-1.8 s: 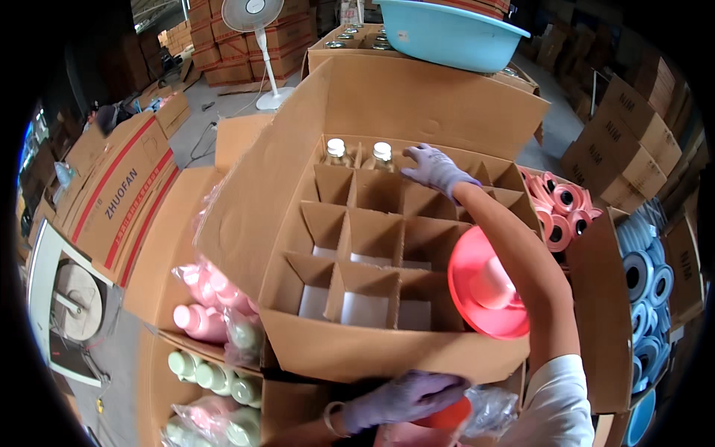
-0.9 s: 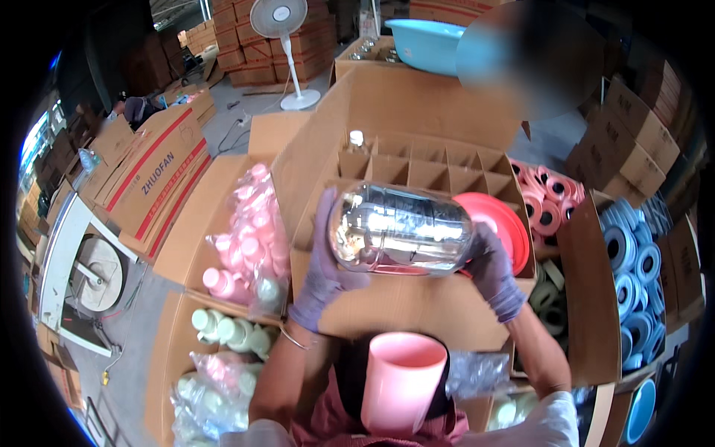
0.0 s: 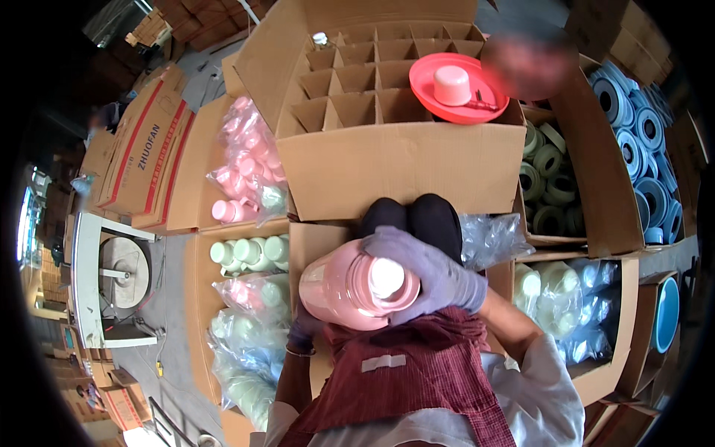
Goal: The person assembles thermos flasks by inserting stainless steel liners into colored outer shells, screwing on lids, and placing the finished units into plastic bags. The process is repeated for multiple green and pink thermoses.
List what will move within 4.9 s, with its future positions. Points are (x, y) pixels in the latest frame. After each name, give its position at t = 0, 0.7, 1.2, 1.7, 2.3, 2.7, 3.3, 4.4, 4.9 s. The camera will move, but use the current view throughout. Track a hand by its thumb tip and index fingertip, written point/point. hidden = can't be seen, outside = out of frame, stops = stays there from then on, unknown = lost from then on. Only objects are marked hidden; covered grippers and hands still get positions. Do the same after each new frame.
silver thermos liner with white cap: (385, 277) (402, 160) (389, 169) (412, 151) (346, 152) (420, 175) (412, 239) hidden (388, 238)
pink thermos shell with handle: (349, 286) (370, 194) (381, 218) (381, 193) (368, 229) (369, 218) (381, 300) (401, 266) (401, 266)
pink base cap with black center: hidden hidden hidden hidden hidden hidden hidden (466, 88) (373, 130)
left hand: (333, 301)/(323, 281) (391, 199)/(377, 174) (388, 213)/(377, 190) (393, 195)/(382, 174) (380, 224)/(370, 205) (361, 201)/(353, 185) (400, 252)/(402, 238) (447, 170)/(428, 116) (341, 129)/(364, 124)
right hand: (391, 326)/(370, 248) (369, 175)/(380, 116) (369, 196)/(354, 135) (383, 165)/(389, 95) (325, 180)/(314, 130) (401, 220)/(406, 125) (501, 194)/(501, 200) (470, 110)/(463, 89) (402, 166)/(402, 117)

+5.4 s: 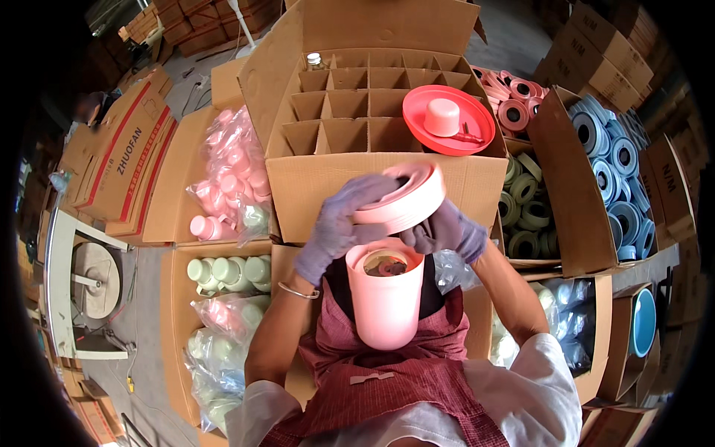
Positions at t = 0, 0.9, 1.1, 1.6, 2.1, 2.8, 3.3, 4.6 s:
pink thermos shell with handle: (385, 298) (381, 304) (386, 307) (386, 310) (402, 325) (401, 307) (397, 309) (394, 285)
pink base cap with black center: (399, 197) (381, 247) (383, 253) (395, 263) (454, 311) (475, 300) (478, 292) (471, 279)
left hand: (394, 237)/(390, 185) (350, 234)/(365, 234) (354, 230)/(368, 229) (376, 247)/(386, 228) (375, 303)/(377, 297) (374, 279)/(384, 273) (377, 273)/(380, 270) (384, 263)/(389, 251)
right hand: (411, 202)/(397, 213) (400, 225)/(384, 234) (395, 232)/(380, 236) (402, 299)/(397, 262) (447, 344)/(442, 296) (471, 285)/(462, 258) (469, 313)/(463, 261) (470, 261)/(460, 243)

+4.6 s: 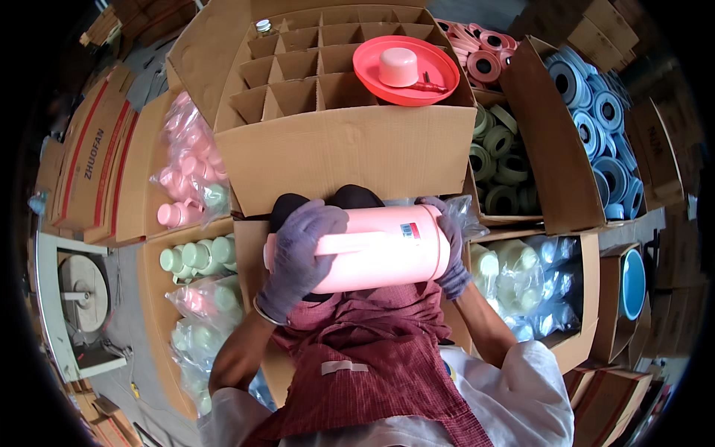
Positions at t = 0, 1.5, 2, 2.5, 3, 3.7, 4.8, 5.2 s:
pink thermos shell with handle: (363, 250) (393, 219) (340, 273) (341, 277) (336, 278) (317, 281) (324, 278) (339, 284)
pink base cap with black center: (439, 241) (427, 173) (340, 220) (337, 228) (340, 239) (335, 254) (343, 241) (380, 239)
left hand: (334, 231)/(337, 217) (351, 238)/(362, 202) (330, 223)/(325, 201) (328, 223)/(338, 196) (325, 212)/(343, 201) (339, 242)/(351, 221) (327, 221)/(335, 203) (351, 195)/(369, 204)
right hand: (436, 221)/(423, 202) (453, 181)/(427, 177) (365, 162)/(345, 166) (356, 202)/(347, 188) (367, 203)/(350, 193) (329, 291)/(290, 232) (363, 280)/(317, 221) (390, 286)/(381, 225)

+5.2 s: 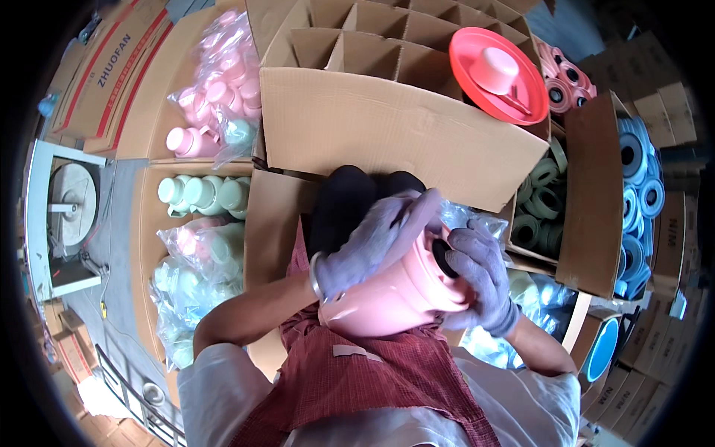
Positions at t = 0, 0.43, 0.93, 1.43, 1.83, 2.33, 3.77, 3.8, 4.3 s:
pink thermos shell with handle: (382, 296) (421, 293) (346, 270) (349, 266) (369, 262) (371, 261) (381, 288) (383, 292) (397, 306)
pink base cap with black center: (442, 263) (448, 228) (382, 200) (390, 235) (424, 231) (408, 233) (401, 239) (402, 245) (437, 275)
small red-handled tool: (517, 104) (517, 104) (517, 104) (517, 104) (517, 104) (517, 104) (518, 95) (523, 108) (460, 288)
left hand: (430, 205)/(439, 217) (418, 228)/(428, 219) (356, 182)/(353, 174) (399, 222)/(406, 207) (420, 221)/(425, 207) (414, 211)/(424, 213) (345, 252)/(351, 247) (343, 256)/(351, 247) (375, 275)/(385, 257)
right hand: (431, 310)/(449, 249) (444, 183)/(428, 198) (412, 286)/(391, 186) (404, 284)/(357, 218) (437, 288)/(414, 213) (394, 257)/(388, 178) (515, 110)/(519, 103) (512, 128)/(515, 121) (459, 300)/(455, 275)

